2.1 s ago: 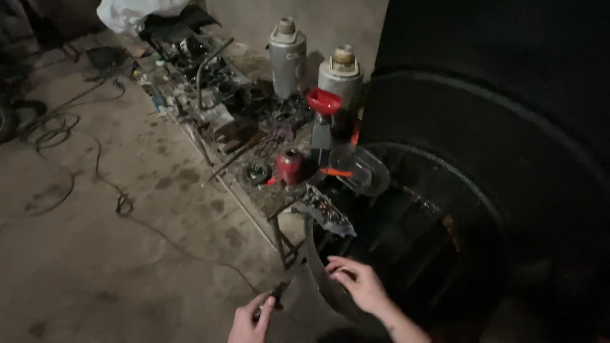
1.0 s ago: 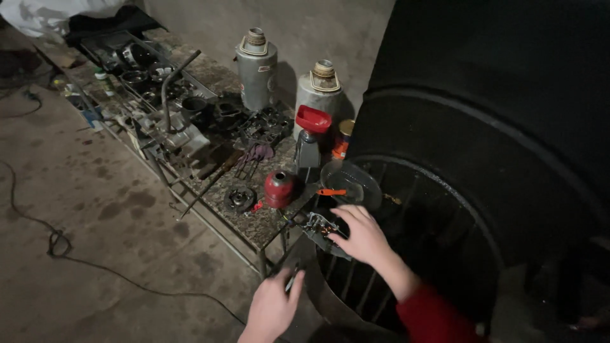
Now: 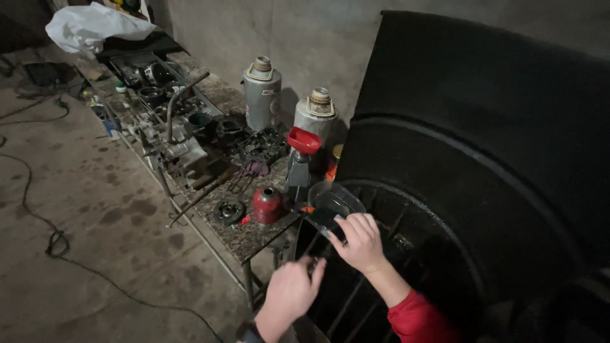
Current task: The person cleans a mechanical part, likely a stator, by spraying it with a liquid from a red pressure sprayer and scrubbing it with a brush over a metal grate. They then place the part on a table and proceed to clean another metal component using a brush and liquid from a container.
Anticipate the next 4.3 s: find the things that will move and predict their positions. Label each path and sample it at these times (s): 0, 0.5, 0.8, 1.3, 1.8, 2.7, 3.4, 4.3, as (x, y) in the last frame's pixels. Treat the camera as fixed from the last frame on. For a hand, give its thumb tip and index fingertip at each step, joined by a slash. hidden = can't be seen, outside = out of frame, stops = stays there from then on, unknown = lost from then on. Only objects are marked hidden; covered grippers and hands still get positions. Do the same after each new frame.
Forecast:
metal engine cover with copper stator: (328, 221) (341, 213) (343, 212) (349, 219) (354, 221) (356, 223) (356, 226) (358, 232)
metal air blow gun: (314, 264) (323, 255) (329, 254) (333, 250) (337, 254) (339, 254) (335, 250) (339, 254)
left hand: (319, 258)/(308, 264) (333, 252)/(322, 259) (337, 249)/(324, 260) (343, 248)/(332, 255) (347, 252)/(337, 258) (352, 252)/(340, 260) (345, 250)/(331, 258) (349, 257)/(334, 266)
right hand: (331, 231)/(339, 219) (347, 227)/(354, 214) (351, 231)/(359, 216) (360, 235)/(365, 220) (364, 238)/(370, 222) (371, 244)/(375, 227) (370, 242)/(375, 228) (371, 238)/(377, 226)

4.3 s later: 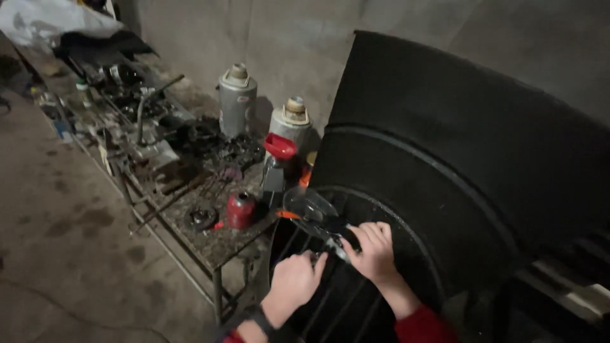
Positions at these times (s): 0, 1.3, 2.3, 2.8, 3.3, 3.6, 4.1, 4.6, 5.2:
metal engine cover with copper stator: (333, 235) (331, 277) (330, 274) (319, 280) (318, 282) (318, 282) (321, 279) (332, 274) (327, 277)
metal air blow gun: (315, 257) outside outside outside outside outside outside stops
left hand: (324, 259)/(310, 269) outside (252, 338)/outside (265, 337)/(262, 341) (248, 336)/(246, 340) (243, 338)/(241, 340) (245, 340)/outside stops
right hand: (345, 241)/(351, 229) (344, 249)/(347, 244) (341, 247)/(346, 240) (324, 263)/(329, 246) (322, 267)/(328, 249) (322, 266)/(329, 250) (326, 250)/(335, 244) (345, 237)/(343, 241) (339, 242)/(341, 244)

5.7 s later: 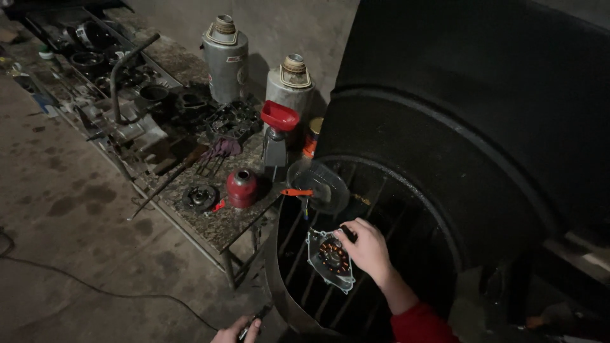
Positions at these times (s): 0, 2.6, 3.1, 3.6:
metal air blow gun: (251, 325) outside outside outside
right hand: (337, 231)/(344, 225) outside outside outside

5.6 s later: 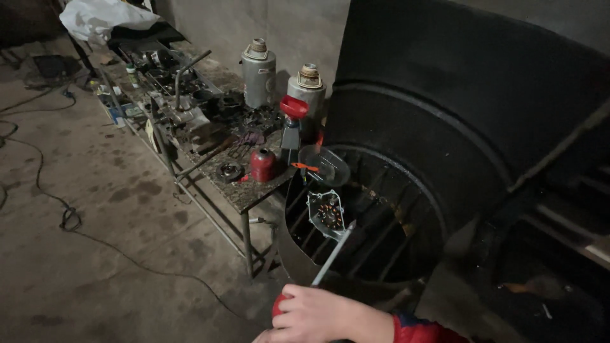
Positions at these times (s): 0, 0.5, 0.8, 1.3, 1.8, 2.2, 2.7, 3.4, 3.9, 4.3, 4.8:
metal engine cover with copper stator: (327, 213) (327, 213) (329, 216) (328, 218) (327, 217) (334, 215) (362, 191) (374, 188) (380, 186) stops
red sprayer with long metal nozzle: (289, 303) (291, 288) (295, 273) (297, 275) (288, 288) (287, 294) (311, 271) (308, 277) (322, 276) (320, 271) (327, 279)
right hand: (286, 334)/(280, 331) (343, 200)/(340, 184) (340, 200)/(336, 185) (344, 202)/(335, 187) (329, 198)/(339, 188) (342, 196)/(349, 189) (368, 186)/(376, 179) (382, 185)/(388, 176) (387, 182)/(394, 173) stops

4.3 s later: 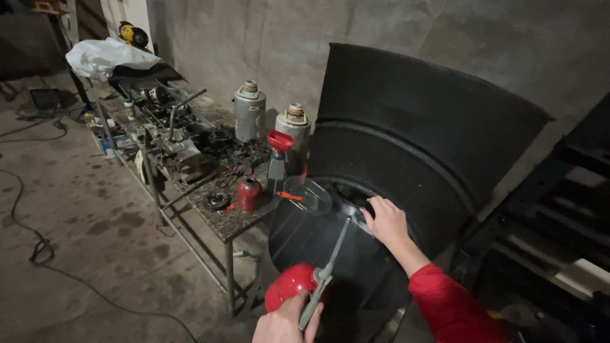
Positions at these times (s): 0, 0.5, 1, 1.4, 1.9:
metal engine cover with copper stator: (357, 215) (357, 216) (359, 228) (359, 235) (362, 240)
red sprayer with long metal nozzle: (295, 291) (301, 298) (297, 299) (289, 307) (296, 301)
left hand: (318, 310)/(308, 295) (318, 310)/(309, 295) (317, 323)/(306, 303) (313, 324)/(305, 307) (313, 317)/(304, 298)
right hand: (362, 210)/(369, 202) (361, 207)/(369, 200) (365, 211)/(375, 206) (366, 214)/(376, 209) (367, 218)/(377, 212)

